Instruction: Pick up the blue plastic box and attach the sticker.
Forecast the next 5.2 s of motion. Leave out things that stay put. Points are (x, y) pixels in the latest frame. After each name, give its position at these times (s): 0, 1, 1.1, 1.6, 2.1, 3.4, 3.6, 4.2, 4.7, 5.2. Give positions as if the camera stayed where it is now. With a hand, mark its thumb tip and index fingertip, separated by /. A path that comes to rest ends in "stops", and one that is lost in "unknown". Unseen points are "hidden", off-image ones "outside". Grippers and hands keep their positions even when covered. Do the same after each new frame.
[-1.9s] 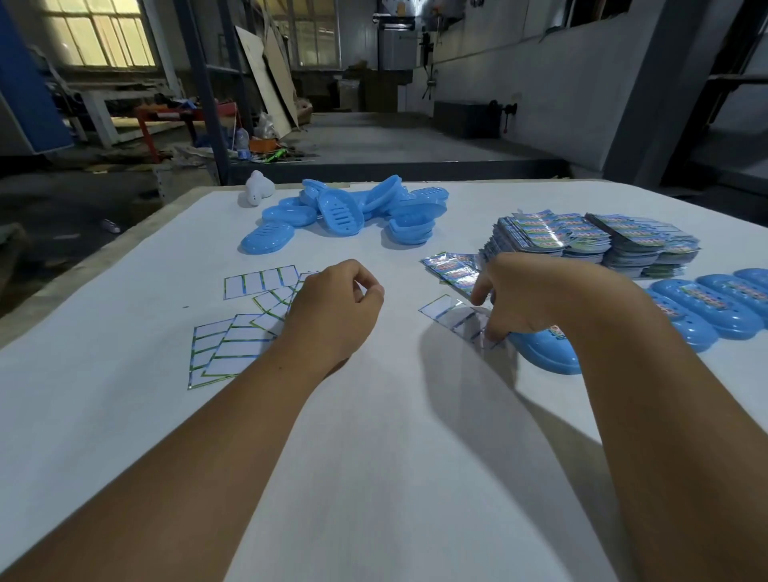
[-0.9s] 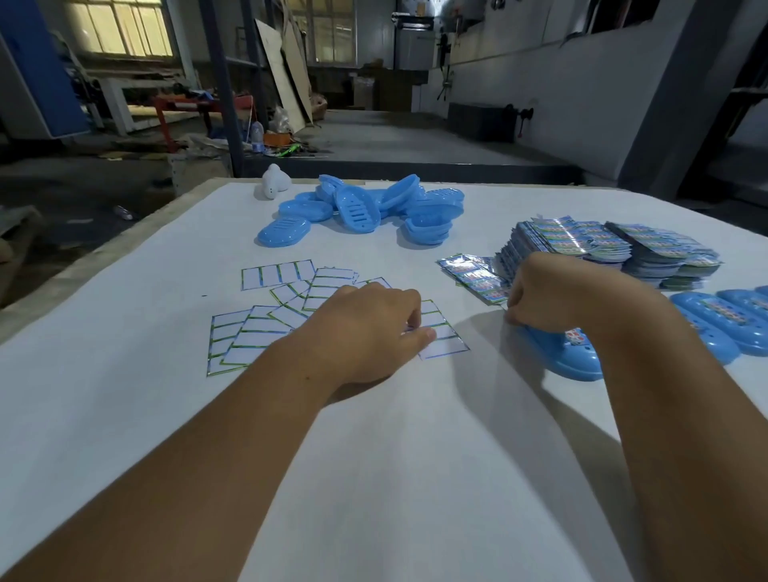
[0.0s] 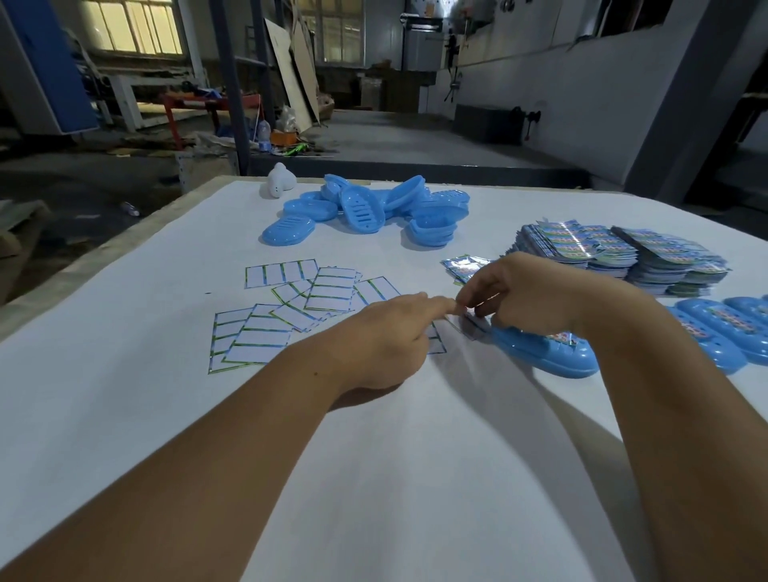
blue plastic soap box: (546, 347) (631, 359) (629, 349) stops
blue plastic soap box: (289, 230) (289, 230) (289, 230) (295, 223) (300, 227) (418, 297) (385, 302) stops
colorful sticker sheet: (467, 268) (467, 268) (467, 268) (467, 268) hidden (471, 266) (465, 245) (410, 281) (425, 258) (415, 292)
empty sticker backing sheet: (433, 338) hidden hidden (301, 321) stops
empty sticker backing sheet: (474, 322) (335, 281) (333, 281) (308, 295) (308, 295) hidden hidden hidden hidden hidden
left hand: (417, 330)/(463, 305) (379, 319)/(344, 319) (371, 313)/(332, 316) (308, 239)/(284, 218) (307, 237)/(281, 229) (403, 280)/(400, 273) (405, 255)/(402, 274) (388, 247)/(396, 256) (396, 253)/(388, 232) (396, 259)/(417, 246)
right hand: (503, 312)/(457, 314) (579, 336)/(558, 301) (565, 326)/(546, 297) (432, 286)/(425, 274) (420, 278)/(419, 246) (500, 286)/(496, 292) (492, 249)/(493, 266) (423, 253)/(427, 255) (430, 274)/(447, 231) (422, 285)/(419, 262)

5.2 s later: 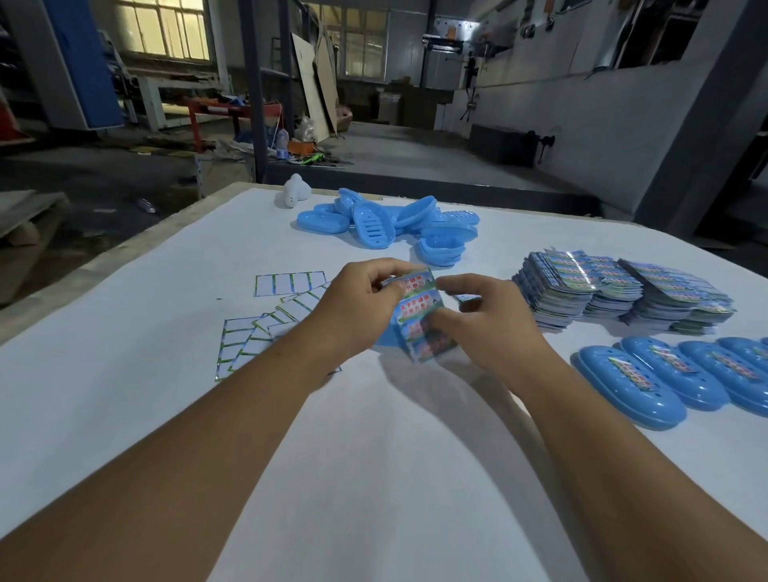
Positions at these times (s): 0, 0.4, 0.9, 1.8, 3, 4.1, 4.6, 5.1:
colorful sticker sheet: (420, 314) (428, 316) (431, 318) (430, 324) (406, 318) (377, 312) (328, 323) (282, 333)
left hand: (404, 280)/(425, 269) (394, 270)/(398, 246) (398, 273)/(400, 246) (411, 281)/(418, 271) (412, 270)/(403, 249) (384, 269)/(377, 250) (333, 281)/(328, 278) (421, 291)/(424, 301)
right hand: (427, 307)/(426, 284) (434, 288)/(433, 281) (435, 288)/(441, 272) (432, 288)/(423, 313) (434, 285)/(425, 312) (465, 292)/(457, 307) (445, 302)/(449, 322) (431, 300)/(444, 318)

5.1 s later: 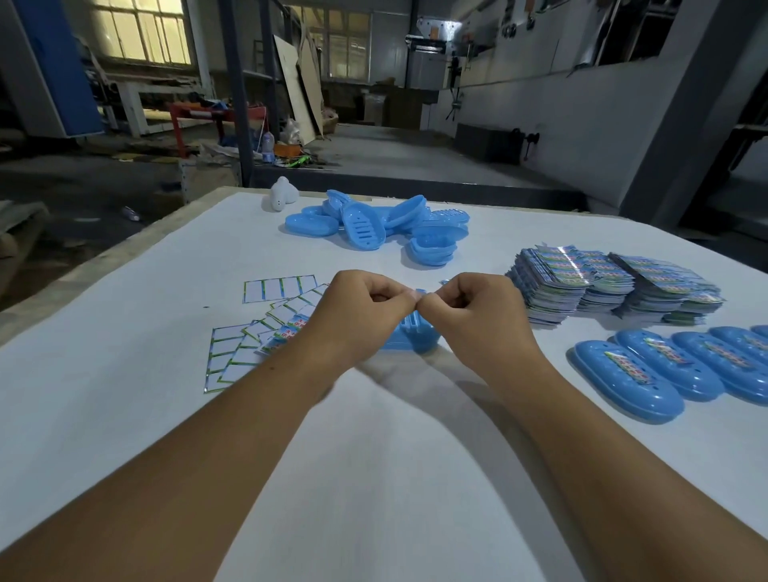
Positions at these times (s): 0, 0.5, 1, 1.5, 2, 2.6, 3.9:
blue plastic soap box: (406, 332) (406, 332) (406, 332) (396, 334) (397, 333) (398, 334) (470, 367)
left hand: (415, 292)/(418, 302) (412, 279)/(403, 295) (394, 290)/(386, 302) (376, 311)/(372, 323) (374, 305)/(373, 316) (381, 304)/(372, 312) (370, 283)/(364, 292)
right hand: (425, 301)/(438, 318) (421, 285)/(420, 307) (426, 301)/(429, 322) (421, 311)/(426, 330) (420, 311)/(429, 335) (417, 311)/(436, 336) (431, 341)/(463, 334)

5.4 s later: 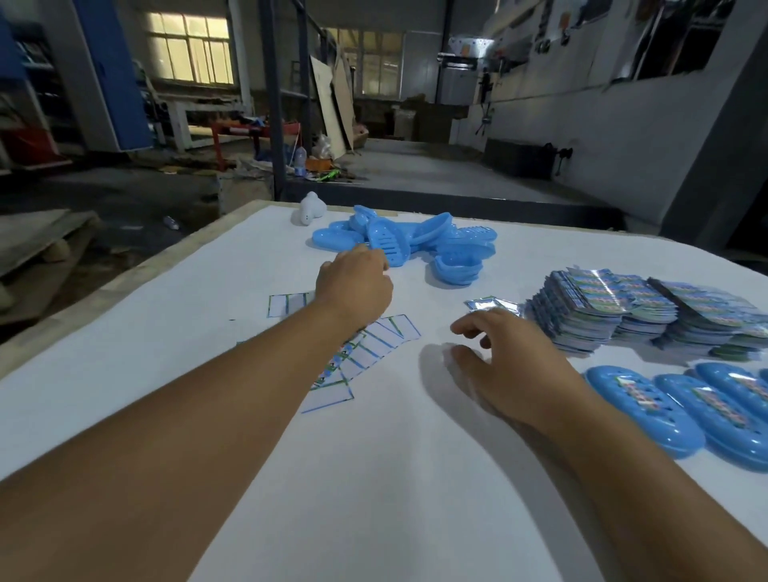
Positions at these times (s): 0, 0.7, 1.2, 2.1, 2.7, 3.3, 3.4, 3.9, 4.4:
blue plastic soap box: (388, 241) (396, 240) (445, 311) (436, 362) (434, 369) stops
colorful sticker sheet: (336, 364) hidden hidden (324, 371) (437, 333) (441, 336) stops
left hand: (383, 270)/(382, 264) (399, 258)/(392, 257) (397, 296)/(413, 307) (354, 346)/(331, 303) (421, 300)/(411, 287) (415, 311)/(407, 286) (414, 313)/(407, 287) (415, 312)/(409, 284) (424, 320)/(416, 292)
right hand: (454, 343)/(451, 324) (459, 339)/(455, 320) (431, 339)/(450, 268) (426, 376)/(440, 333) (437, 315)/(436, 297) (440, 312)/(444, 296) (440, 313)/(445, 299) (439, 313)/(445, 298) (437, 314)/(452, 318)

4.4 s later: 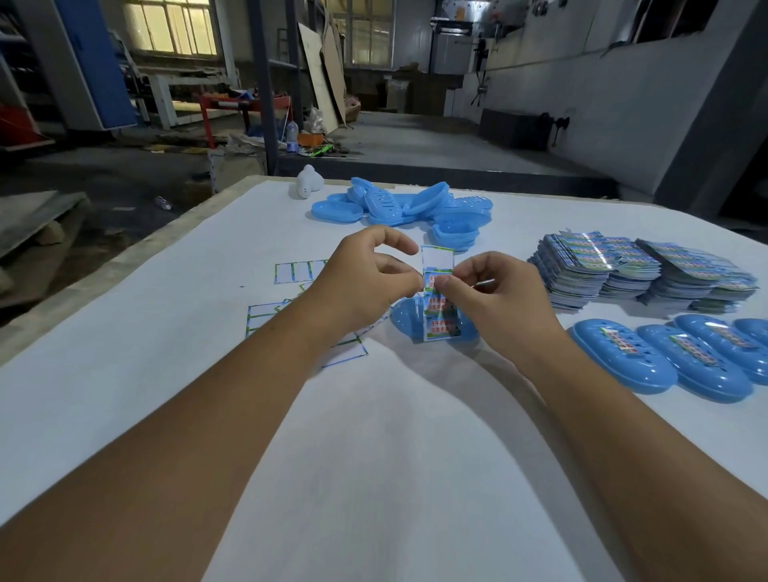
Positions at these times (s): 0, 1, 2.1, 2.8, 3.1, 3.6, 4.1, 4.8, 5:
colorful sticker sheet: (439, 294) (415, 288) (365, 284) (318, 312) stops
left hand: (424, 278)/(416, 252) (407, 267)/(416, 256) (352, 256)/(365, 249) (437, 275)/(441, 290) (431, 264)/(434, 280) (431, 255)/(426, 274) (424, 296)/(419, 311) (430, 302)/(413, 315) (432, 292)/(412, 301)
right hand: (437, 274)/(450, 277) (448, 276)/(445, 301) (460, 285)/(462, 308) (446, 281)/(457, 303) (433, 273)/(436, 292) (454, 273)/(453, 291) (450, 295)/(467, 321) stops

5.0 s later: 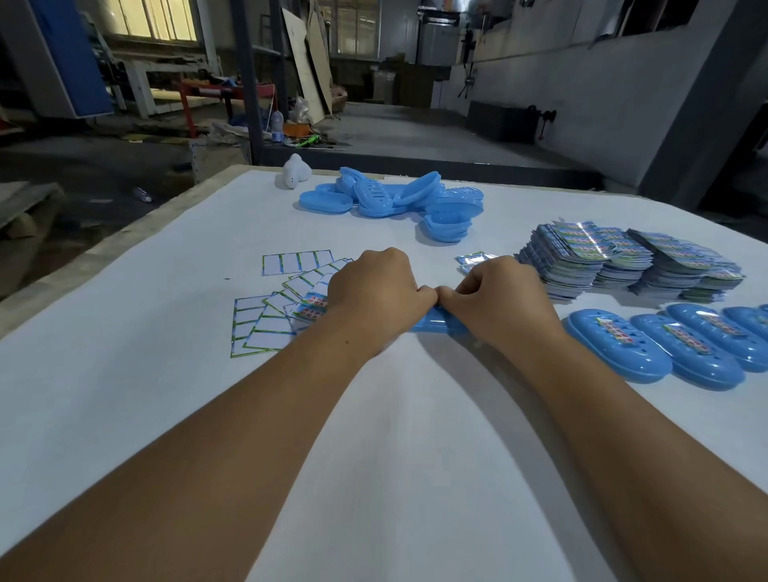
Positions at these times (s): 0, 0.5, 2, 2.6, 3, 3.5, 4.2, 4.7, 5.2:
blue plastic soap box: (436, 318) (435, 315) (632, 346) stops
blue plastic soap box: (451, 215) (451, 215) (451, 215) (458, 212) (459, 210) (451, 238) (442, 301) (438, 301) (435, 303)
colorful sticker sheet: (310, 307) (310, 307) (310, 307) (310, 307) (310, 307) (310, 307) (370, 289) (371, 291) (388, 264)
left hand: (427, 284)/(406, 293) (428, 285)/(402, 286) (412, 288)/(402, 298) (449, 229)/(447, 216) (453, 214)/(455, 219) (409, 216)/(418, 221) (392, 307)/(354, 272) (379, 302)/(370, 263) (401, 266)/(380, 212)
right hand: (441, 289)/(465, 315) (437, 287)/(463, 291) (536, 313)/(522, 299) (475, 296)/(461, 287) (475, 293)/(465, 285) (458, 270)/(481, 218) (444, 316)/(449, 278) (439, 318)/(443, 281) (442, 288)/(447, 268)

